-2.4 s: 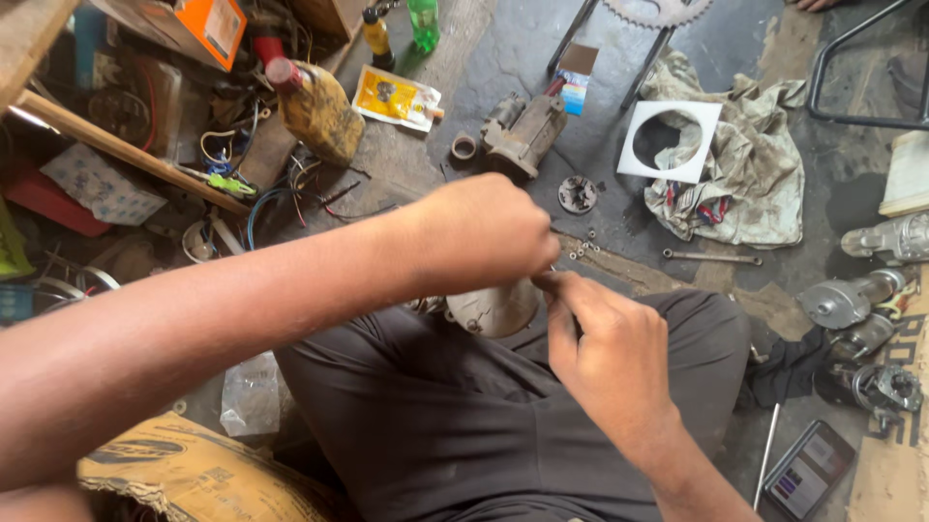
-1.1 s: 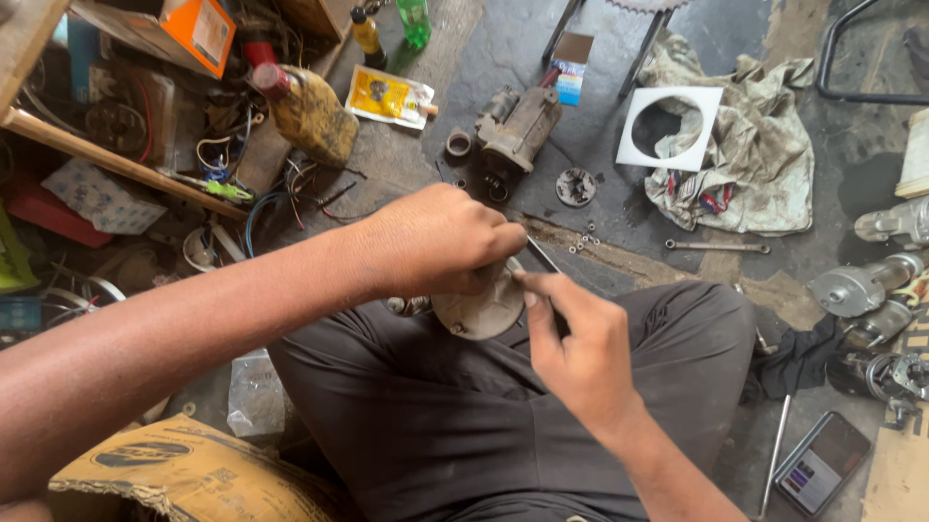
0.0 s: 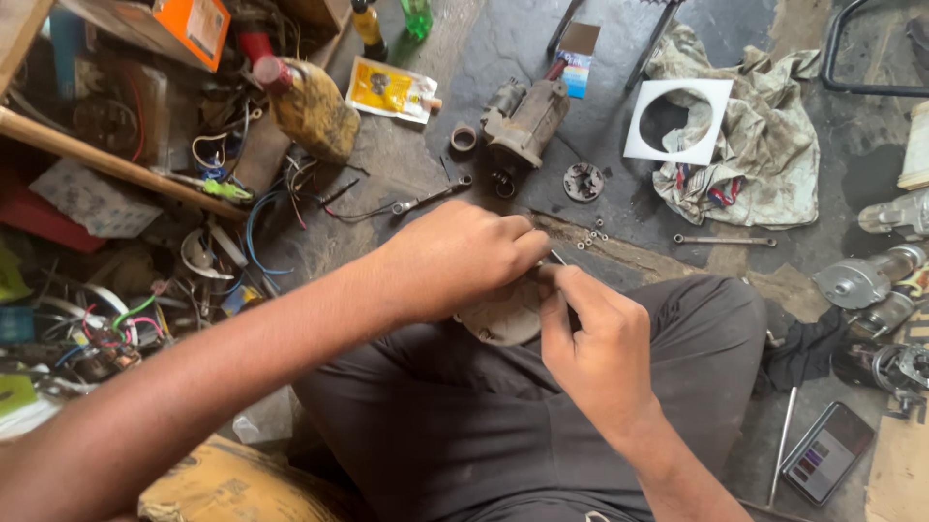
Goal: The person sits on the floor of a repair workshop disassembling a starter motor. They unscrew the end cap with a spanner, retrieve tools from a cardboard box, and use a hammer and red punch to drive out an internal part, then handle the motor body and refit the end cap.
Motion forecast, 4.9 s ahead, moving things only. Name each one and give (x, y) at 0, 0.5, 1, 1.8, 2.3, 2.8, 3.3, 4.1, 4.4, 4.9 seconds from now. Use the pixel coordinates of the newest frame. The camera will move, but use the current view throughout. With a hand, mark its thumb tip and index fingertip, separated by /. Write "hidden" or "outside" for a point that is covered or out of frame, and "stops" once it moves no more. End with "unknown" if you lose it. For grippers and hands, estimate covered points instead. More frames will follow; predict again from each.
starter motor with round silver end cap: (501, 312) (501, 312) (501, 312) (501, 312) (501, 312) (501, 312) (501, 312) (491, 271) (486, 264) (495, 263)
wooden-handled pick: (549, 268) (554, 273) (597, 362) (587, 391) (619, 270) (591, 190) stops
double-ended ring spanner: (433, 196) (433, 196) (433, 196) (433, 196) (433, 196) (433, 196) (433, 196) (433, 196) (433, 196) (413, 165)
left hand: (517, 278)/(513, 258) (502, 289)/(517, 247) (404, 198)/(406, 185) (504, 346)/(491, 343) (627, 305)/(611, 319) (586, 169)/(568, 167) (592, 376)/(611, 367) (473, 309)/(443, 255) (474, 309)/(438, 262) (483, 305)/(443, 256)
right hand: (548, 286)/(544, 270) (567, 290)/(567, 279) (598, 307)/(593, 293) (581, 351)/(575, 344) (624, 251)/(629, 227) (592, 209)/(607, 166) (607, 231)/(609, 220) (744, 259)/(753, 252) (762, 255)/(771, 256) (438, 172)/(419, 145)

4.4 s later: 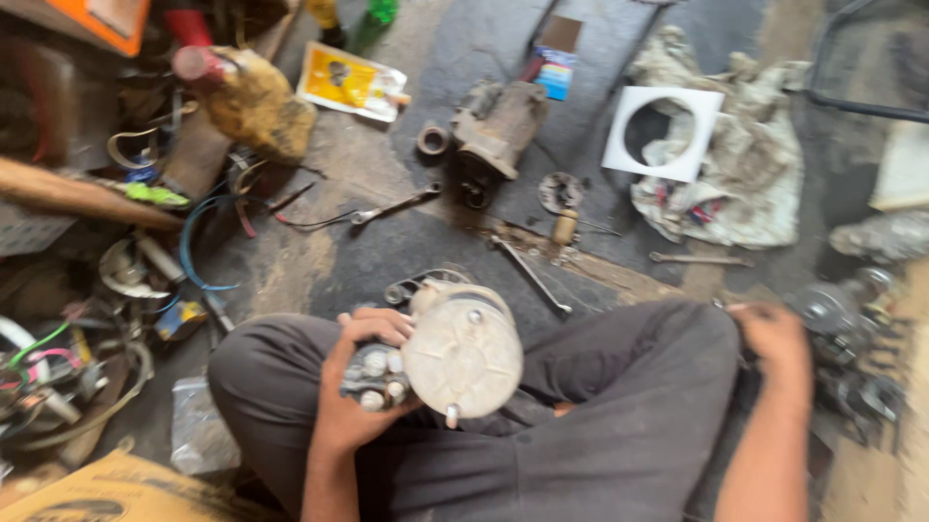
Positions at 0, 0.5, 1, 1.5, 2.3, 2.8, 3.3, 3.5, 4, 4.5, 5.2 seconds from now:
starter motor with round silver end cap: (447, 354) (451, 353) (452, 347) (415, 387) (439, 384) (424, 381) (430, 375) (436, 372) (453, 354) (425, 371) (448, 359)
double-ended ring spanner: (396, 204) (381, 209) (536, 192) (386, 285) (317, 345) (373, 299) (393, 293) (381, 308) (308, 310) (439, 290) (353, 342)
left hand: (436, 388)/(396, 340) (445, 385)/(402, 333) (469, 378)/(396, 355) (467, 379)/(361, 410) (461, 381)/(404, 406) (466, 382)/(390, 391) (470, 381)/(396, 362) (473, 382)/(397, 358) (466, 379)/(395, 363) (467, 377)/(401, 400) (463, 390)/(397, 408)
right hand: (733, 299)/(742, 298) (404, 217)/(384, 188) (495, 203)/(511, 180) (376, 340)/(378, 267) (313, 387)/(283, 329) (307, 230)/(303, 216) (340, 204)/(330, 216) (298, 219)/(298, 237) (292, 338)/(250, 296) (372, 398)/(383, 377) (296, 251)/(330, 172)

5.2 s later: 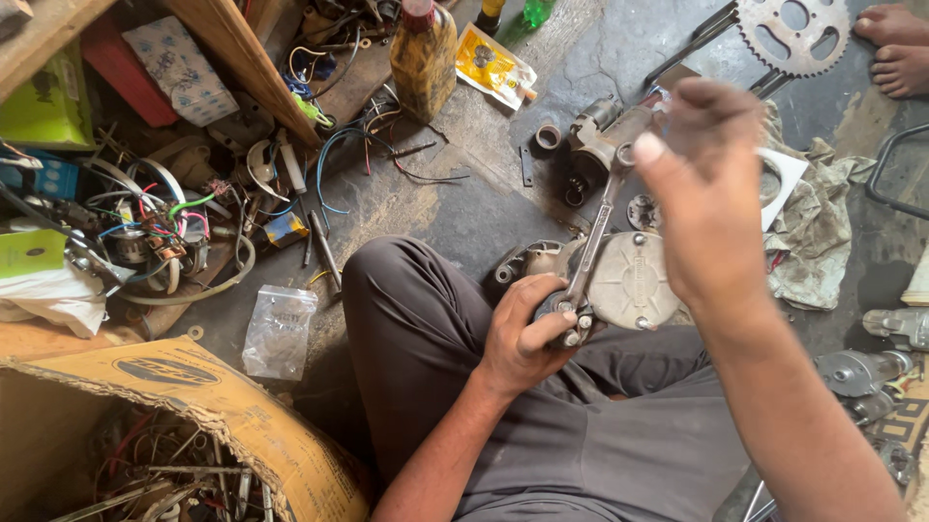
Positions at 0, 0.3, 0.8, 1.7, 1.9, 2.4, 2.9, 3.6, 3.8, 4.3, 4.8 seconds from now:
starter motor with round silver end cap: (613, 286) (599, 297) (612, 307) (633, 293) (634, 292) (632, 293) (629, 294) (600, 303) (607, 301) (629, 279) (607, 300)
double-ended ring spanner: (598, 229) (589, 241) (526, 208) (501, 341) (497, 321) (489, 325) (506, 298) (589, 218) (534, 219) (508, 222) (628, 220)
left hand: (590, 329)/(562, 315) (594, 332)/(549, 260) (585, 334)/(591, 260) (423, 398)/(485, 361) (419, 364)/(475, 340) (587, 331)/(590, 259) (555, 304)/(573, 259) (586, 328)/(581, 301) (586, 328)/(578, 301) (580, 326)/(563, 303) (590, 329)/(576, 303)
right hand: (639, 128)/(674, 82) (585, 137)/(594, 154) (478, 241)/(477, 219) (420, 403)/(478, 358) (414, 362)/(456, 326) (421, 341)/(446, 319) (403, 313)/(435, 294) (601, 135)/(586, 158) (508, 148)/(511, 178) (450, 168)/(458, 196) (673, 141)/(642, 159)

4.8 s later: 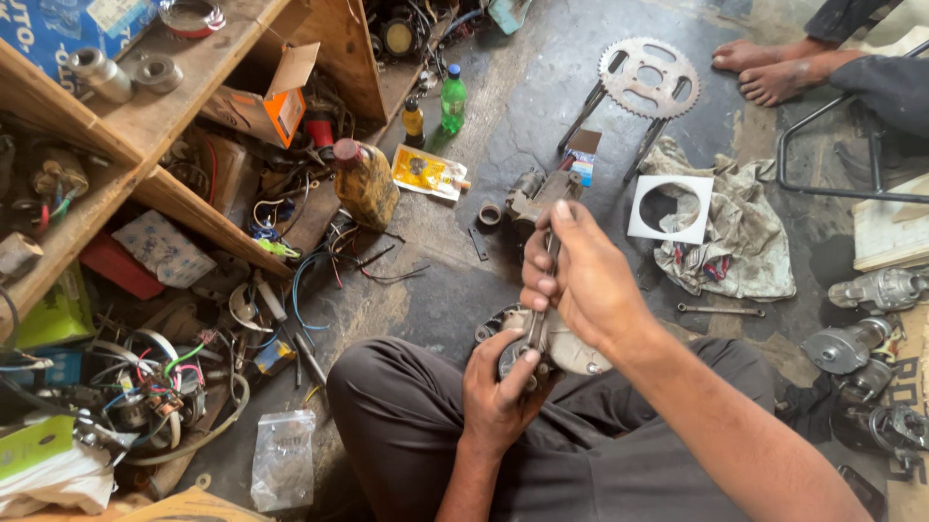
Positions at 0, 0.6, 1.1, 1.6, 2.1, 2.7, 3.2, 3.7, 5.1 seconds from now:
starter motor with round silver end cap: (560, 345) (556, 349) (570, 327) (575, 327) (576, 328) (573, 329) (554, 349) (576, 329) (580, 329)
double-ended ring spanner: (547, 276) (548, 287) (461, 320) (438, 372) (431, 355) (443, 350) (517, 285) (457, 407) (460, 327)
right hand: (559, 208)/(542, 226) (566, 213)/(549, 230) (386, 327)/(404, 296) (368, 397)/(392, 377) (372, 366)/(383, 352) (361, 350)/(373, 347) (506, 216)/(488, 231) (401, 445)/(397, 446) (406, 306)/(398, 307)

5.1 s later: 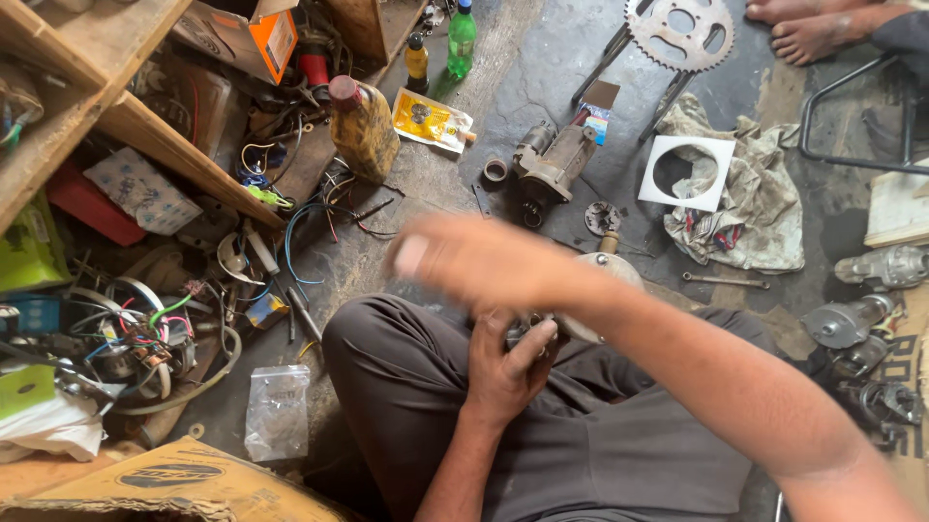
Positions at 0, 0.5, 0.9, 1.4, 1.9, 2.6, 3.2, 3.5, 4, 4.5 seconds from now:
starter motor with round silver end cap: (588, 294) (573, 315) (583, 293) (577, 302) (583, 301) (593, 301) (597, 302) (596, 301) (585, 289) (567, 280)
double-ended ring spanner: (464, 287) (515, 251) (481, 348) (640, 312) (632, 328) (646, 332) (646, 332) (648, 332) (637, 316) (613, 301)
left hand: (553, 342)/(549, 326) (556, 338)/(527, 328) (552, 348)/(534, 315) (571, 349)/(525, 313) (572, 353)/(512, 313) (523, 335)/(533, 305) (528, 328)/(524, 313) (537, 328)/(540, 307) (533, 298)/(519, 292) (480, 221)/(503, 221)
right hand: (407, 262)/(398, 263) (500, 178)/(481, 189) (376, 321)/(381, 345) (606, 324)/(603, 305) (589, 326)/(591, 312) (598, 325)/(597, 315) (600, 325)/(599, 315) (601, 324)/(600, 314) (592, 310)/(593, 300) (577, 297)/(573, 288)

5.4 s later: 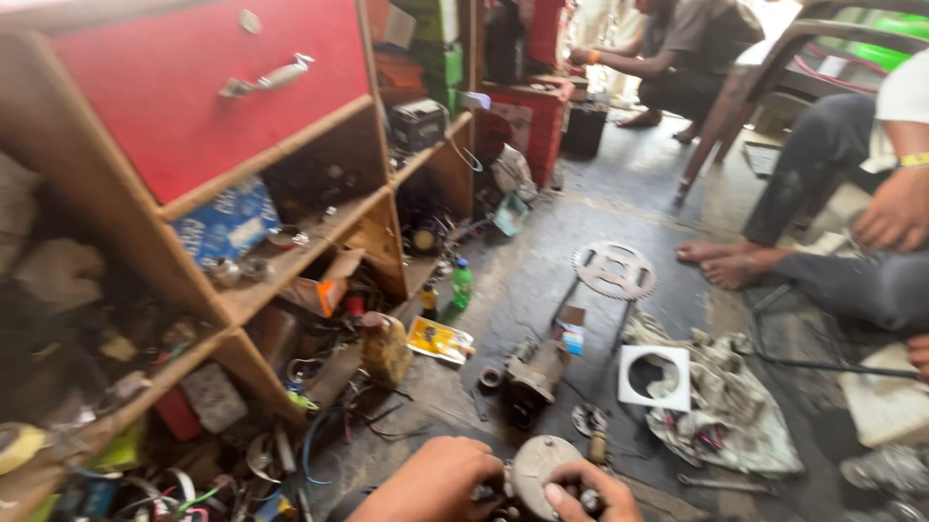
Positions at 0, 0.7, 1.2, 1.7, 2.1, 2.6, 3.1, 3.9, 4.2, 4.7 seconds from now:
starter motor with round silver end cap: (537, 476) (538, 480) (538, 482) (539, 491) (539, 497) (551, 496) (541, 506) outside outside outside
double-ended ring spanner: (588, 500) (590, 505) (591, 515) (625, 521) outside (650, 479) stops
left hand: (487, 508)/(486, 490) (502, 470)/(504, 464) (542, 401)/(544, 420) (542, 430)/(555, 426) (543, 398)/(543, 382) outside/(529, 439) outside/(511, 467) (505, 475)/(470, 457) (529, 485)/(505, 454) (558, 507)/(531, 464)
right hand: (555, 494)/(556, 487) (555, 496)/(551, 488) (554, 507)/(556, 504) (571, 521)/(564, 518) (664, 473)/(660, 473) (623, 504)/(626, 485) outside/(578, 463) (546, 493)/(573, 505) (554, 517)/(580, 512) outside

